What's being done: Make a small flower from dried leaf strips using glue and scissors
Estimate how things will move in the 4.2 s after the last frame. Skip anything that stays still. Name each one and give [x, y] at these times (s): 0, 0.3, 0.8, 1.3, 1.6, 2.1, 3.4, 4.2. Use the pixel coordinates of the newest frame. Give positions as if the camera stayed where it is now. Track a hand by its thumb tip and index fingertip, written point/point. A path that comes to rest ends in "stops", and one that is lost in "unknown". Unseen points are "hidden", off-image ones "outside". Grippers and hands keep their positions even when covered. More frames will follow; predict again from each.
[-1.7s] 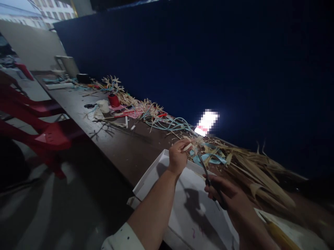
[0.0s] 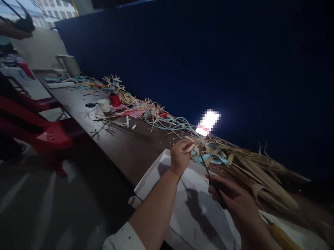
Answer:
black scissors: [212, 181] [213, 179] [200, 180] [195, 182] [194, 184] [193, 187] [194, 196] [194, 196]
small dried leaf flower piece: [192, 147] [190, 146] [192, 146] [195, 146] [198, 147] [204, 151] [222, 174] [223, 176]
left hand: [193, 146]/[195, 142] [193, 145]/[193, 142] [190, 145]/[192, 143] [195, 146]/[197, 144] [198, 149]/[201, 148] [202, 153]/[206, 153] [224, 174]/[224, 174] [224, 174]/[223, 174]
right hand: [209, 186]/[207, 176] [209, 185]/[208, 175] [203, 185]/[202, 183] [202, 190]/[198, 183] [201, 191]/[197, 183] [199, 194]/[193, 189] [230, 173]/[226, 169] [231, 174]/[230, 172]

